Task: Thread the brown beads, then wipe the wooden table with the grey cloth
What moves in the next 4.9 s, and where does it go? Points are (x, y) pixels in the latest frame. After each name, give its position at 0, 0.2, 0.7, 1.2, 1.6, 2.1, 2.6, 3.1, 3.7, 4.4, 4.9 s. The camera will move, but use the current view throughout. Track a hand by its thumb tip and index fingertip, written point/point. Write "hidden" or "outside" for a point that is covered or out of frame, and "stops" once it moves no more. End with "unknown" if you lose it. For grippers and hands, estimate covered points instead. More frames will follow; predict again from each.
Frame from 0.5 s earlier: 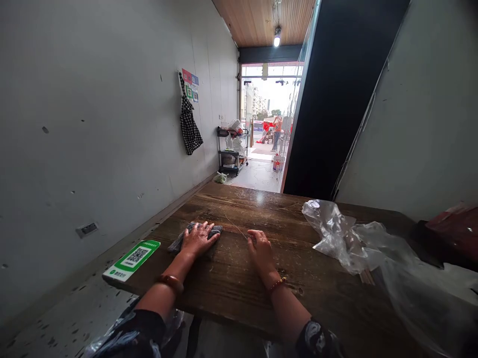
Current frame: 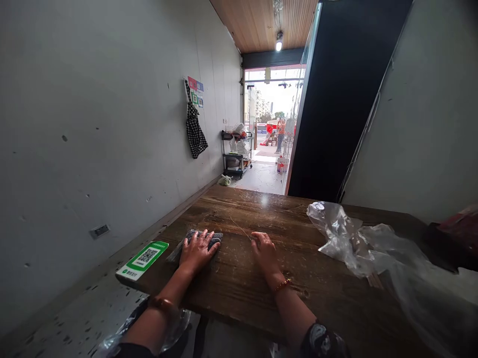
folded grey cloth: (194, 247) (192, 252) (197, 268) (224, 271) (242, 268) (235, 264) (235, 265) (233, 267) (235, 266) (235, 232) (266, 237)
left hand: (217, 244)/(212, 233) (217, 249)/(212, 237) (224, 268)/(219, 252) (251, 267)/(250, 253) (231, 254)/(234, 242) (207, 260)/(210, 248) (210, 261)/(212, 250) (210, 263)/(212, 251) (211, 264)/(214, 251) stops
right hand: (254, 241)/(251, 236) (254, 241)/(251, 236) (255, 242)/(251, 236) (256, 241)/(253, 236) (254, 241)/(250, 235) (221, 283)/(220, 260) (221, 284)/(219, 264) (223, 282)/(222, 260) (220, 294)/(217, 267) (221, 244)/(224, 229) (253, 249)/(256, 232)

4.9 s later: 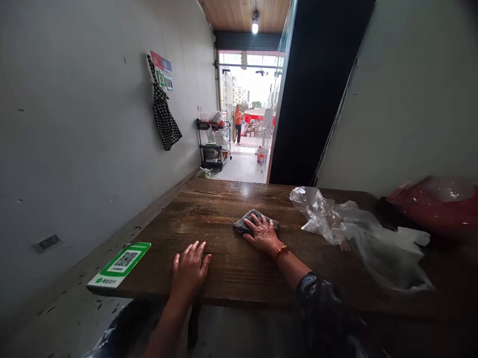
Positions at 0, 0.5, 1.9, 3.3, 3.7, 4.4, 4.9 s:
folded grey cloth: (255, 225) (308, 265) (285, 251) (262, 222) stops
left hand: (206, 256)/(205, 244) (209, 254)/(205, 243) (234, 246)/(233, 232) (275, 226)/(276, 223) stops
right hand: (243, 237)/(245, 221) (303, 286)/(297, 259) (277, 275)/(270, 251) (257, 243)/(251, 228) stops

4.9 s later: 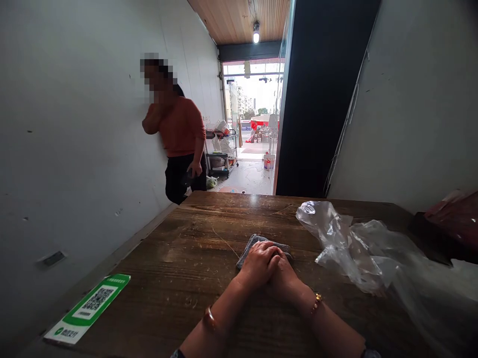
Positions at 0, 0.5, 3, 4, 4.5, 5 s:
small clear plastic bag: (336, 242) (336, 242) (289, 226) (280, 246) (281, 256) (257, 237)
left hand: (277, 258)/(282, 253) (273, 252)/(271, 239) unknown
right hand: (256, 277)/(250, 257) (259, 276)/(254, 250) (290, 237)/(283, 230) (282, 247)/(278, 247) (283, 243)/(284, 227) (274, 260)/(278, 233)

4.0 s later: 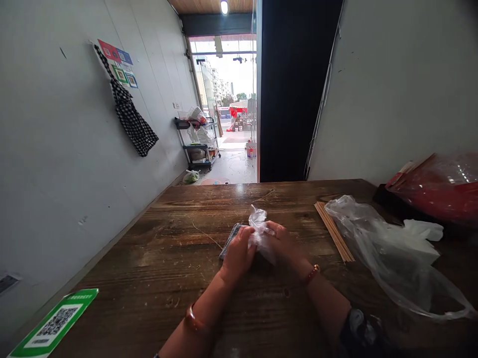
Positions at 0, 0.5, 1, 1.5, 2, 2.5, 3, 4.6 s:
small clear plastic bag: (260, 233) (261, 242) (235, 228) (243, 238) (260, 236) (260, 243) (253, 238) hidden
left hand: (252, 244)/(257, 232) (250, 241)/(249, 246) (218, 225)/(219, 226) (258, 251)/(258, 257) (247, 230)/(251, 232) (262, 244)/(266, 241) (264, 244)/(267, 240) (259, 241)/(261, 232)
right hand: (262, 234)/(258, 234) (263, 230)/(263, 214) (252, 248)/(255, 221) (247, 252)/(246, 224) (264, 229)/(262, 224) (267, 235)/(261, 220) (255, 244)/(247, 224) unknown

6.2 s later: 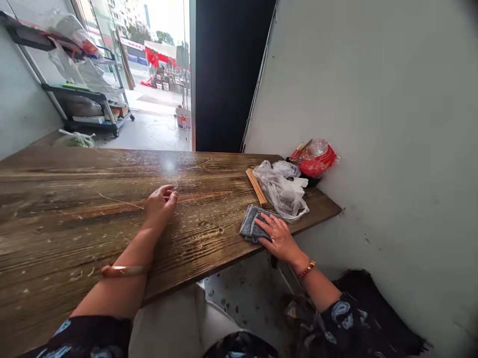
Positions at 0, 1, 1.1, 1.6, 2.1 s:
folded grey cloth: (258, 225) (185, 253) (184, 251) (141, 253) (111, 257)
left hand: (174, 192)/(172, 187) (62, 284)/(54, 271) (65, 286)/(57, 272) (66, 294)/(61, 280) (73, 299)/(72, 286)
right hand: (259, 238)/(255, 220) (183, 283)/(169, 256) (179, 283)/(166, 256) (133, 283)/(119, 260) (103, 279)/(92, 258)

